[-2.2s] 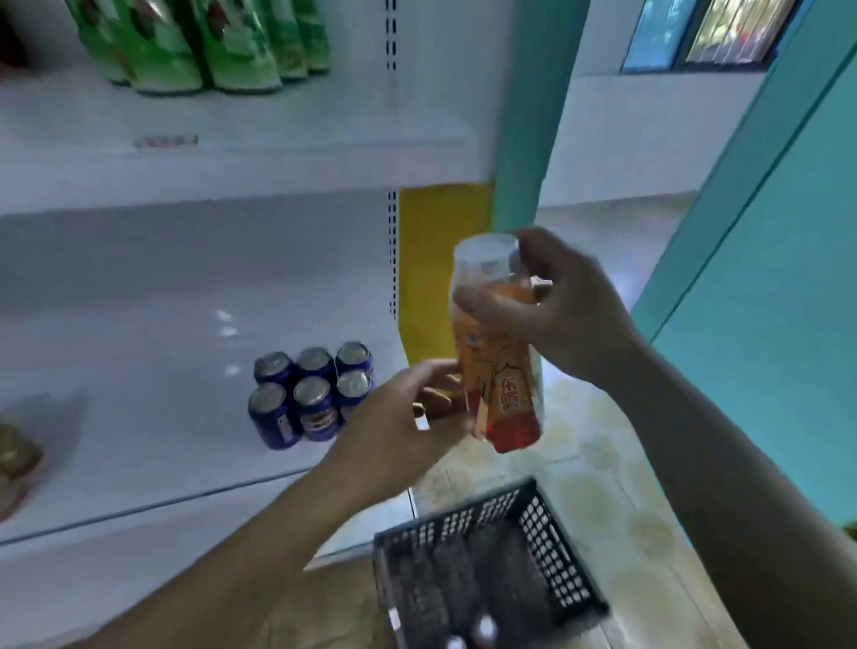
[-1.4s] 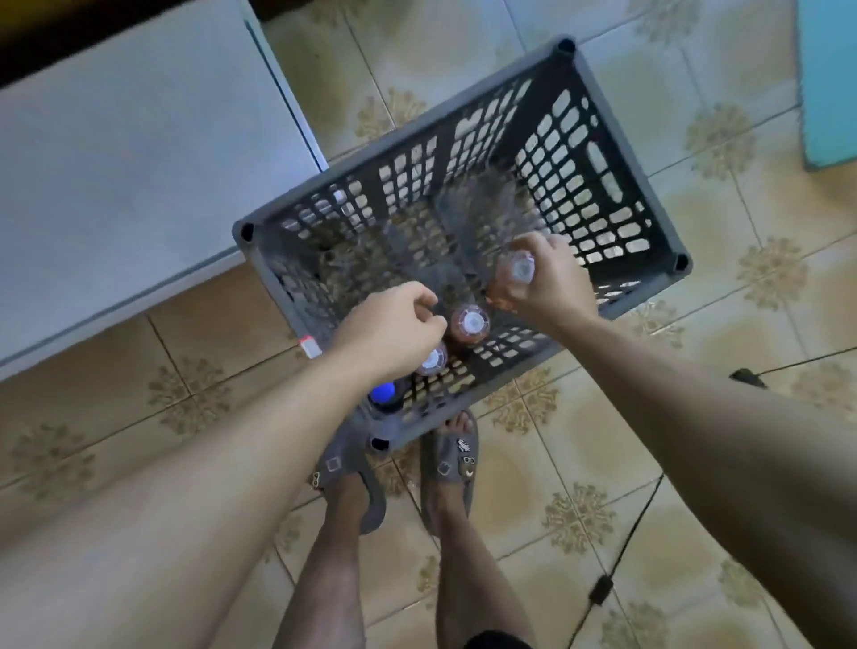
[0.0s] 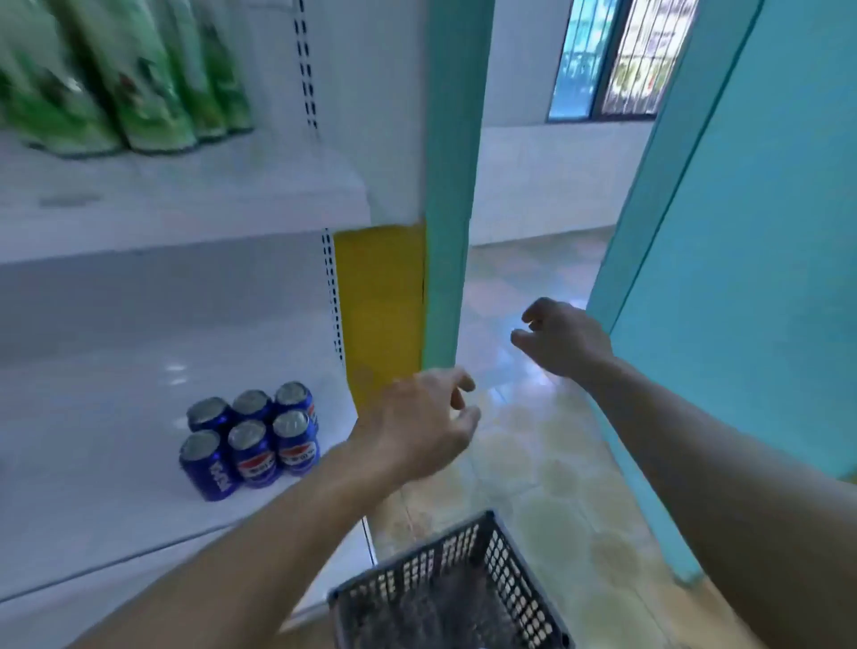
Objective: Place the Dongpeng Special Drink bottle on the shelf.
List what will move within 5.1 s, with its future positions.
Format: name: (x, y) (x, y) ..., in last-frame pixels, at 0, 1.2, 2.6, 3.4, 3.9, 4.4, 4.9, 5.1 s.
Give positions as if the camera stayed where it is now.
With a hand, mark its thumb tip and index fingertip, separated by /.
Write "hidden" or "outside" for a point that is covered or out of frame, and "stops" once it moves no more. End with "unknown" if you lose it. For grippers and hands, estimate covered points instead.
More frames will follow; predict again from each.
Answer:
left hand: (483, 401)/(480, 382) outside outside outside outside outside outside outside
right hand: (511, 329)/(519, 315) outside outside outside outside outside outside outside

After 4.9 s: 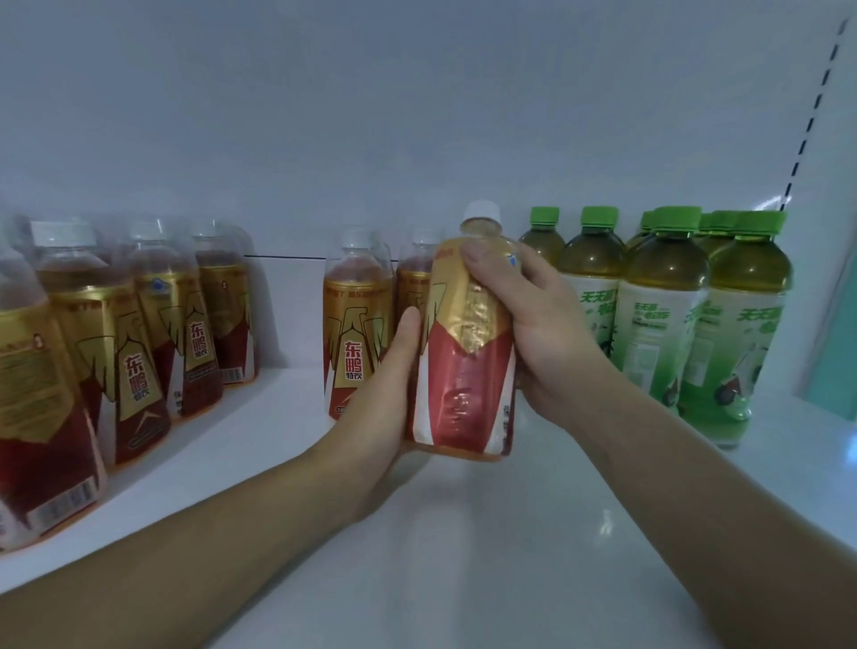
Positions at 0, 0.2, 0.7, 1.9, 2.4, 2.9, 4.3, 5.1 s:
Dongpeng drink bottle with gold and red label: (467, 337) (464, 339) (448, 351) (462, 317) (496, 333) (491, 339) outside outside
left hand: (430, 294)/(465, 310) (460, 308)/(487, 326) (414, 315)/(470, 346) (488, 415)/(472, 320) (461, 423)/(479, 324) (479, 380)/(470, 320) outside outside
right hand: (453, 259)/(463, 247) (439, 257)/(464, 242) (450, 247)/(445, 275) (429, 293)/(465, 240) (492, 240)/(485, 267) (488, 242)/(488, 257) outside outside

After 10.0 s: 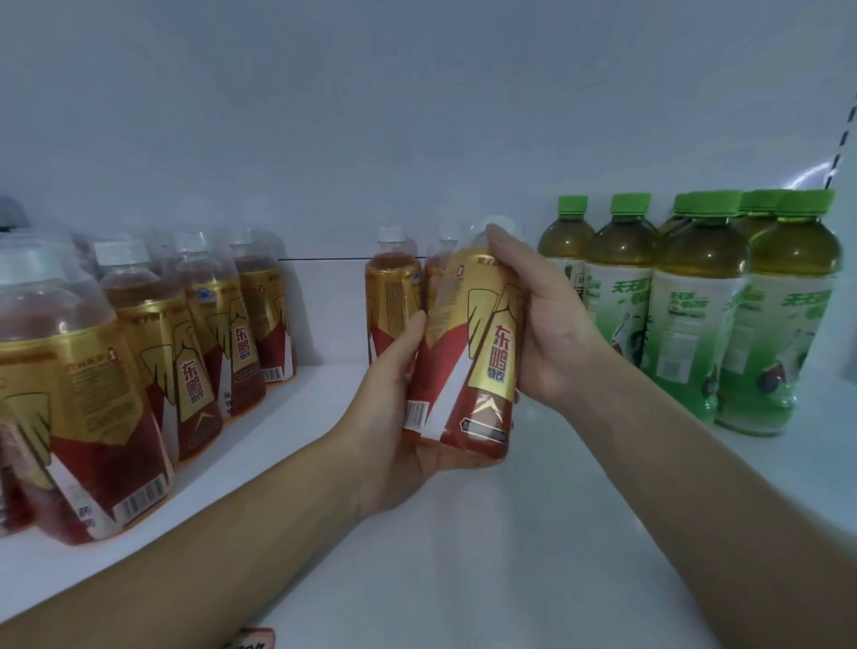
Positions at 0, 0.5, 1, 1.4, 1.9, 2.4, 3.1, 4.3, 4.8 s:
Dongpeng drink bottle with gold and red label: (471, 343) (469, 340) (477, 341) (459, 339) (470, 346) (492, 323) (426, 311) (308, 321) (312, 313)
Dongpeng drink bottle with gold and red label: (78, 395) (78, 395) (78, 395) (78, 395) (78, 395) (78, 395) (78, 395) (83, 422) (86, 421)
left hand: (442, 312)/(492, 356) (432, 311)/(485, 346) (434, 308)/(485, 334) (423, 319)/(491, 360) (421, 307)/(491, 338) (470, 302)/(529, 344) (458, 405)/(439, 321) (109, 306)/(143, 299) (121, 319)/(146, 303)
right hand: (475, 239)/(442, 267) (466, 246)/(454, 255) (468, 241)/(459, 248) (461, 245)/(455, 252) (464, 236)/(441, 279) (503, 199)/(456, 253) (395, 315)/(424, 220) (279, 334)/(314, 287) (290, 327)/(337, 276)

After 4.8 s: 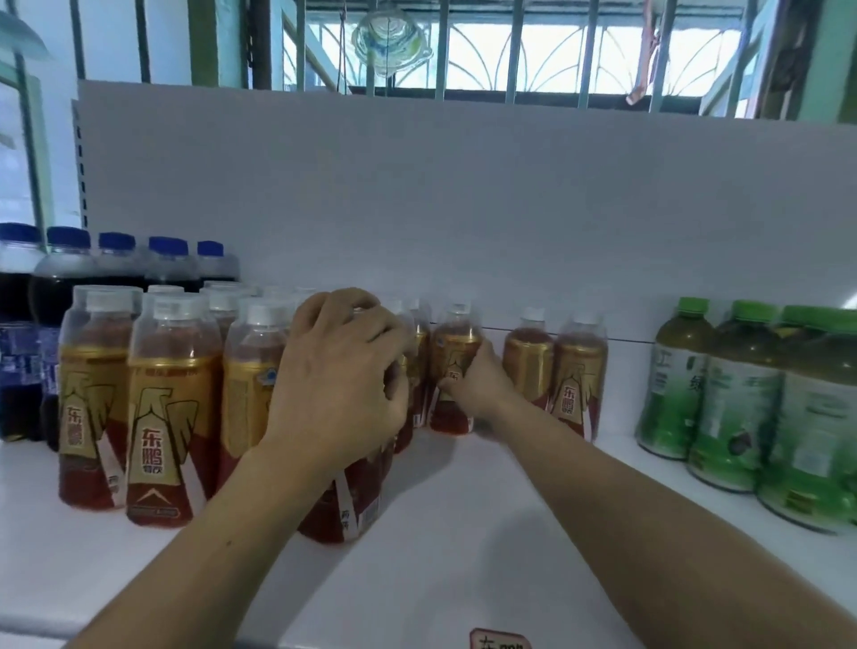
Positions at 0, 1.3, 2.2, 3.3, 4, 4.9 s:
Dongpeng drink bottle with gold and red label: (529, 361) (550, 369) (628, 407) (614, 390) (611, 397) (612, 399)
Dongpeng drink bottle with gold and red label: (343, 442) (349, 422) stops
left hand: (389, 367)/(399, 356) (616, 379)/(550, 342) (698, 414)/(672, 414) (633, 380)/(659, 409) (662, 376)/(683, 413) (631, 383)/(654, 381)
right hand: (437, 381)/(473, 342) (559, 275)/(562, 263) (693, 320)/(622, 345) (648, 348)/(639, 334) (655, 340)/(623, 342) (644, 351)/(642, 336)

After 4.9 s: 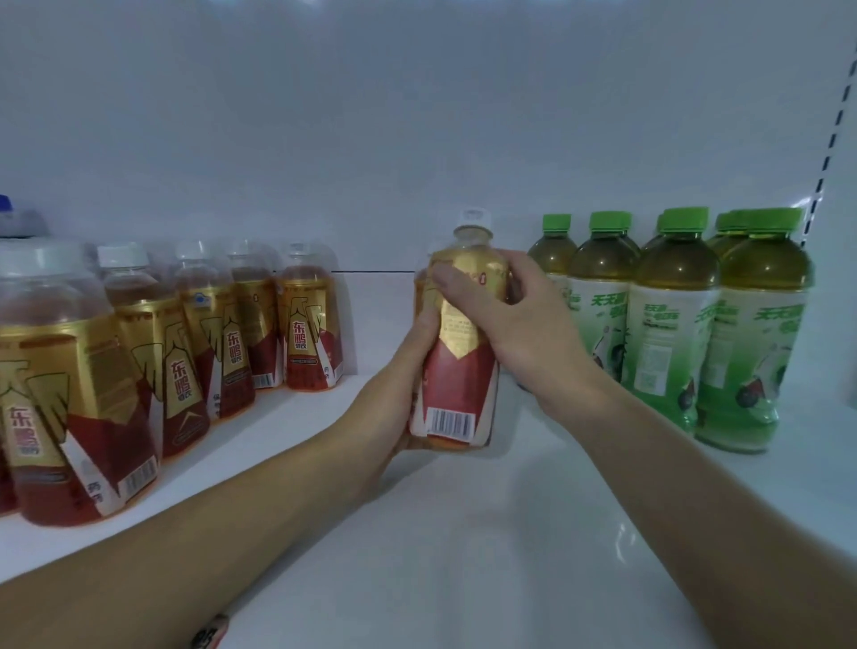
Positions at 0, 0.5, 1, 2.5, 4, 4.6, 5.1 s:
Dongpeng drink bottle with gold and red label: (459, 335) (453, 351) (491, 328) (308, 348) (274, 332) stops
Dongpeng drink bottle with gold and red label: (425, 299) (425, 299) (425, 299) (425, 299) (429, 319) (429, 303) (428, 325)
right hand: (439, 269)/(462, 255) (434, 272)/(437, 281) (494, 253)/(457, 302) (263, 328)/(312, 279) (413, 318)/(455, 295) (429, 278)/(451, 275) (452, 259)/(451, 272)

